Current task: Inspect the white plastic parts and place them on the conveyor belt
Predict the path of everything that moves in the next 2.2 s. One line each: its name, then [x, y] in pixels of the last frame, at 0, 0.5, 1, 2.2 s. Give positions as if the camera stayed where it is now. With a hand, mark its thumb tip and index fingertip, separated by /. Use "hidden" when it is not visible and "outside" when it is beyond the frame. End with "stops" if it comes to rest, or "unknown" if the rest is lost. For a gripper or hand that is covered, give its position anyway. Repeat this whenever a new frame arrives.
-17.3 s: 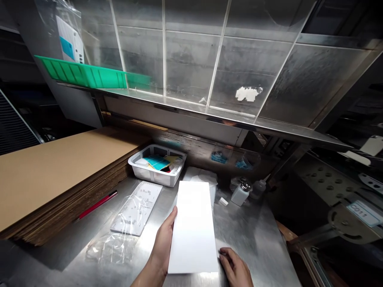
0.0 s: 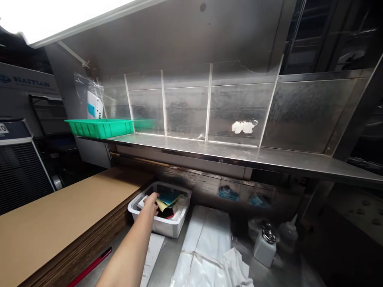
teal label sheet: [168, 197] [168, 208] [167, 231] outside
yellow backing sheet: [162, 206] [172, 218] [192, 242] [200, 271]

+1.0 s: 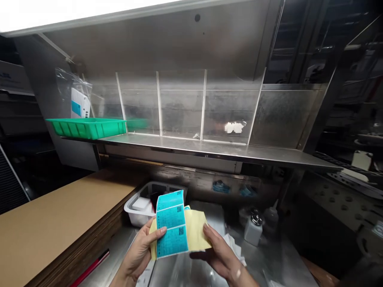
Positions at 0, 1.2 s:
teal label sheet: [171, 224] [176, 286]
yellow backing sheet: [194, 230] [203, 254]
left hand: [165, 228]/[167, 212] [173, 275]/[179, 268]
right hand: [205, 230]/[198, 221] [213, 249]/[208, 238]

